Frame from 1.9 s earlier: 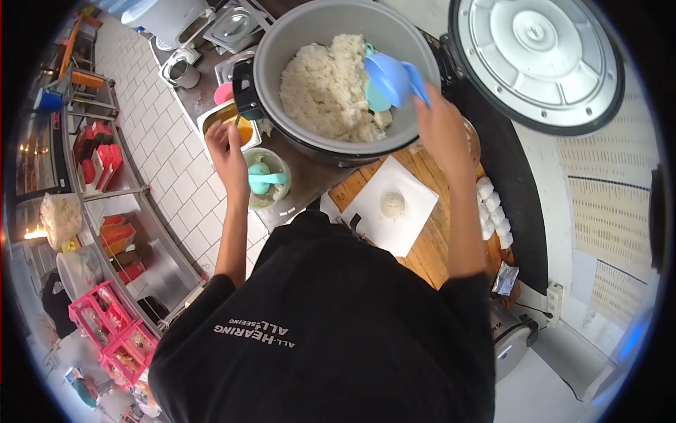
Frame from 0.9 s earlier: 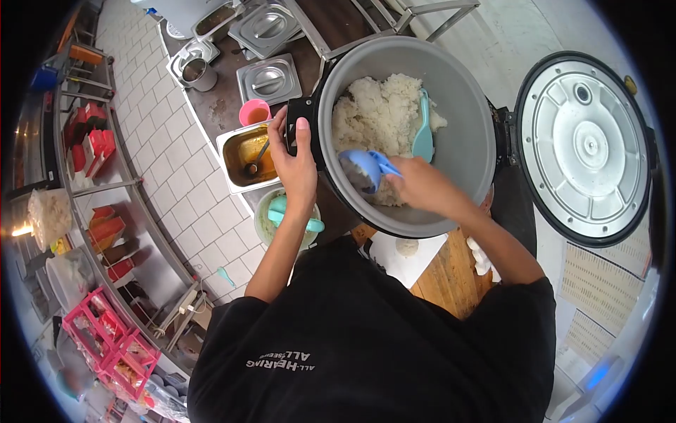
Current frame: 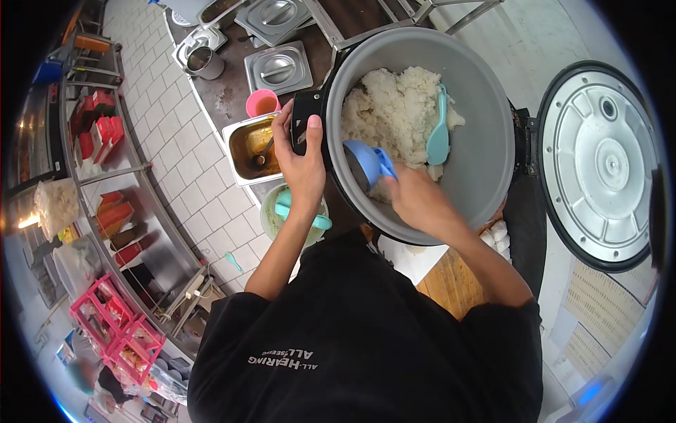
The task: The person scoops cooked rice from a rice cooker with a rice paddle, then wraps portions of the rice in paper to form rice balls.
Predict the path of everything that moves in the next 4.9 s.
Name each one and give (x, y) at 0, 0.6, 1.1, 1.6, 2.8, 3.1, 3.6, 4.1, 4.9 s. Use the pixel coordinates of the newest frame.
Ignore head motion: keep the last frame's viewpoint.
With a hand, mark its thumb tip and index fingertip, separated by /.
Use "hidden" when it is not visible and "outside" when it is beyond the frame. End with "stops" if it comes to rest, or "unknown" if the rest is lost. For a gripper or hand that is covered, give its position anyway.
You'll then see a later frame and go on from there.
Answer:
blue plastic rice scoop: (369, 163) (403, 147) stops
white paper wrapper with rice portion: (412, 257) (412, 257) (412, 257) (422, 247) (406, 241) (408, 243) (400, 254) (403, 258) (410, 244)
left hand: (314, 120)/(294, 106) (309, 120)/(294, 105) (356, 239)/(360, 233) (431, 265)/(437, 256) (416, 223)/(417, 205) (409, 214)/(419, 209) (388, 265)/(396, 262) (397, 269)/(402, 267) (408, 235)/(409, 230)
right hand: (393, 181)/(398, 184) (422, 128)/(430, 121) (441, 237)/(444, 235) (430, 246)/(434, 246) (435, 244)/(441, 242) (442, 244)/(444, 235) (412, 267)/(414, 257) (410, 273)/(414, 264) (425, 250)/(432, 252)

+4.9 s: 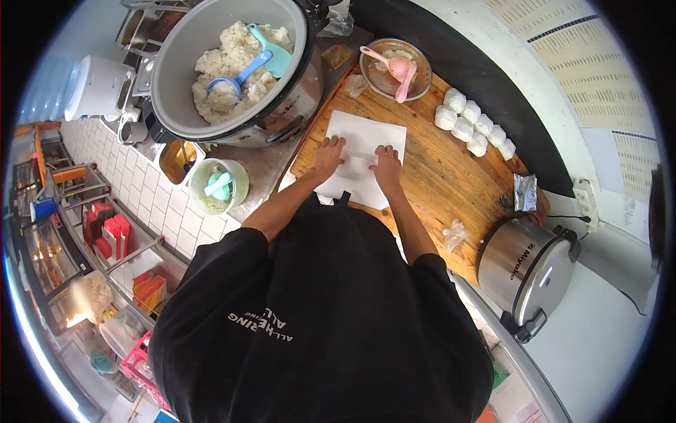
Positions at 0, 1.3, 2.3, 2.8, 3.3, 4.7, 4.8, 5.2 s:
blue plastic rice scoop: (236, 82) (236, 82) (236, 82) (236, 82) (236, 82) (369, 160) (374, 162) (358, 162)
white paper wrapper with rice portion: (358, 164) (357, 181) (446, 179) (485, 171) (495, 154) (488, 154) stops
left hand: (344, 155)/(339, 149) (344, 183)/(349, 173) (457, 213)/(469, 186) (449, 142)/(440, 145) (329, 154)/(328, 165) (341, 190)/(340, 153) (340, 193)/(339, 150) (341, 192)/(336, 146)
right hand: (372, 160)/(379, 157) (367, 185)/(368, 175) (467, 172)/(456, 159) (486, 164)/(492, 175) (503, 152)/(503, 163) (371, 179)/(370, 170) (378, 180)/(382, 166) (375, 185)/(362, 164)

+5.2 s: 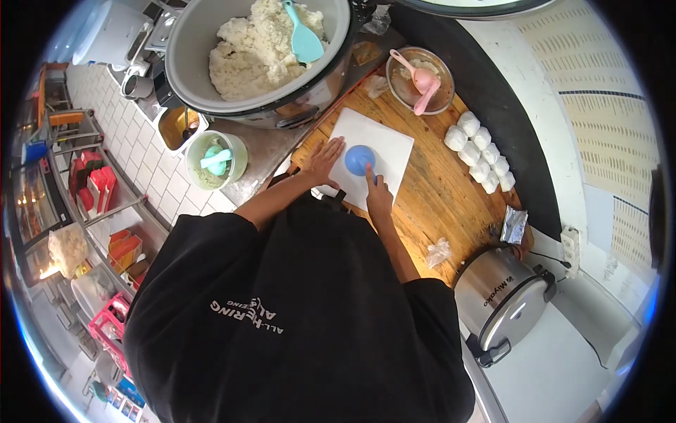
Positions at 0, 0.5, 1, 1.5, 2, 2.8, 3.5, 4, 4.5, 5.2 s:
blue plastic rice scoop: (361, 163) (396, 163) (395, 102) (270, 34) (246, 82) (247, 51) (221, 82) (223, 71) (253, 68) (255, 59)
left hand: (338, 189)/(343, 143) (337, 188)/(344, 145) (344, 172)/(353, 142) (126, 124)/(133, 117) (152, 69)/(151, 64) (156, 70)/(155, 65) (157, 71)/(157, 65) (157, 67)/(155, 62) (158, 70)/(153, 63) (319, 189)/(326, 165)
right hand: (373, 190)/(365, 166) (396, 190)/(406, 171) (394, 134)/(422, 113) (293, 25)/(295, 18) (263, 78)/(270, 72) (264, 43)/(266, 39) (244, 74)/(251, 74) (244, 70)/(250, 73) (264, 57)/(271, 59) (388, 145)/(391, 143)

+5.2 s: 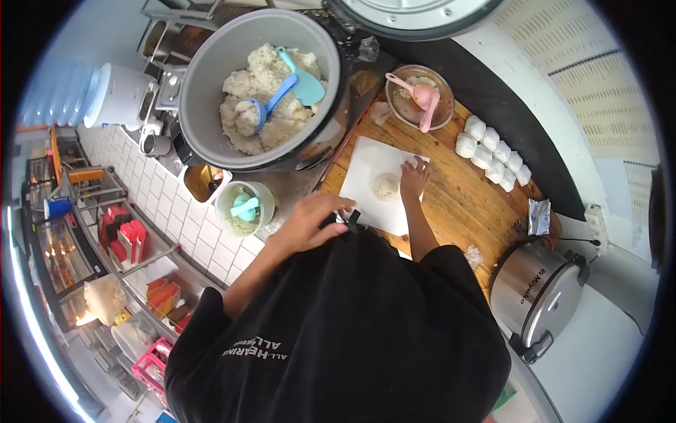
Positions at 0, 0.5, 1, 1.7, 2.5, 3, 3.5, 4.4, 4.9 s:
white paper wrapper with rice portion: (384, 186) (387, 187) (383, 187) (383, 196) (380, 195) (381, 193) (380, 198) (382, 214) (384, 192)
left hand: (344, 226)/(347, 202) (392, 170)/(396, 157) (367, 146)/(363, 142) (369, 196)/(357, 180) (371, 160)/(368, 156) (369, 162)/(371, 150) (364, 192)/(367, 190) (373, 209)/(377, 206) (369, 191)/(367, 185)
right hand: (404, 166)/(406, 164) (403, 174)/(410, 168) (410, 172)/(415, 173) (399, 211)/(408, 212) (407, 178)/(413, 178) (410, 170)/(409, 164) (397, 202)/(386, 191) (382, 220)/(384, 207) (397, 198)/(402, 195)

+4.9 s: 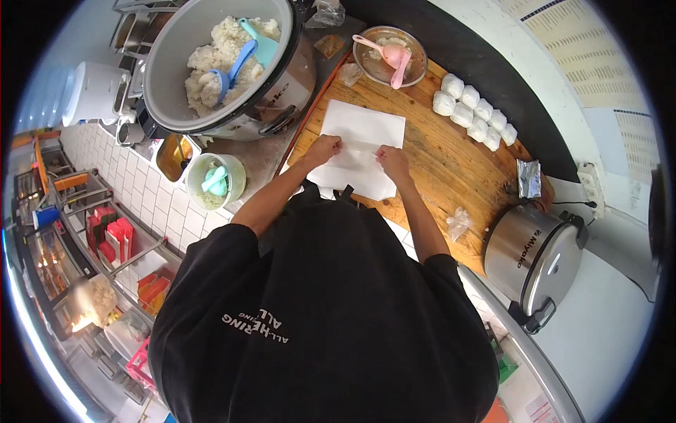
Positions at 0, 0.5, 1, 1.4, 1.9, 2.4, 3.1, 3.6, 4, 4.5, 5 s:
blue plastic rice scoop: (229, 77) (229, 77) (229, 77) (229, 77) (229, 77) (229, 77) (229, 77) (229, 77) (216, 82) (215, 63) (371, 153)
white paper wrapper with rice portion: (359, 155) (357, 157) (358, 157) (358, 170) (381, 131) (446, 168) (517, 159) hidden hidden hidden (500, 150)
round portion of cooked rice: hidden hidden hidden hidden hidden hidden hidden hidden (206, 91) (201, 70) (360, 152)
left hand: (343, 155)/(341, 149) (342, 156)/(341, 148) (340, 158)/(339, 151) (344, 166)/(349, 158) (393, 146)/(388, 129) (445, 199)/(458, 165) (395, 138)/(391, 143) (327, 156)/(326, 157) (310, 160)/(307, 156) (326, 155)/(324, 148) (337, 172)/(334, 132)
right hand: (374, 160)/(379, 156) (372, 163)/(375, 159) (374, 167)/(373, 159) (369, 171)/(367, 163) (395, 141)/(397, 141) (457, 157)/(438, 138) (513, 152)/(516, 164) (529, 114)/(521, 123) (231, 71)/(239, 59) (241, 61)/(246, 71) (379, 166)/(381, 151)

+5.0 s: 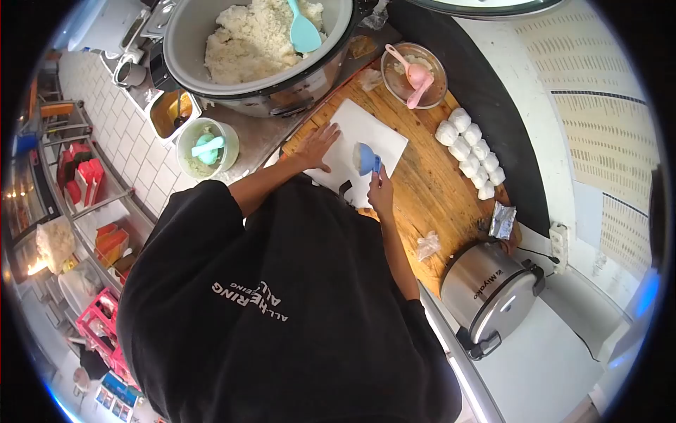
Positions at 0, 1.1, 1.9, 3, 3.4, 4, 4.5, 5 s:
blue plastic rice scoop: (368, 161) (443, 87) (226, 49) (222, 57) (227, 60) (226, 58) (236, 37) (236, 37)
left hand: (329, 170)/(338, 131) (131, 157)/(171, 134) (156, 52)/(153, 52) (158, 50)/(153, 52) (157, 50)/(153, 51) (161, 51)/(155, 52) (136, 85)/(135, 81) (345, 175)/(345, 165)
right hand: (372, 176)/(378, 162) (432, 117)/(452, 105) (240, 47)/(251, 47) (235, 54)/(246, 56) (245, 52)/(259, 58) (239, 60)/(246, 58) (297, 26)/(305, 29) (385, 148)/(387, 147)

